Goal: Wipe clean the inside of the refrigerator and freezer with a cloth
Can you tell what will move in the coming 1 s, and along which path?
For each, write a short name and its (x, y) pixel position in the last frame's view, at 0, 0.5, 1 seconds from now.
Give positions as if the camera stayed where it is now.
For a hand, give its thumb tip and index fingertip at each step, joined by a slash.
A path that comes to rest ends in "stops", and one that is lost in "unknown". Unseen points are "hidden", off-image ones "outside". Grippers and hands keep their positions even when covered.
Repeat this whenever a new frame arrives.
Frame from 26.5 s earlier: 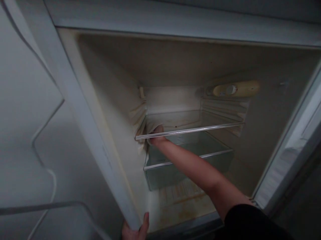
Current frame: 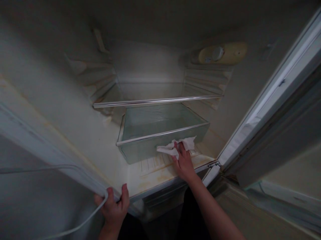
white cloth: (176, 147) (196, 130) (132, 151)
right hand: (175, 155)/(176, 143) (192, 131)/(202, 125) (133, 168)/(123, 161)

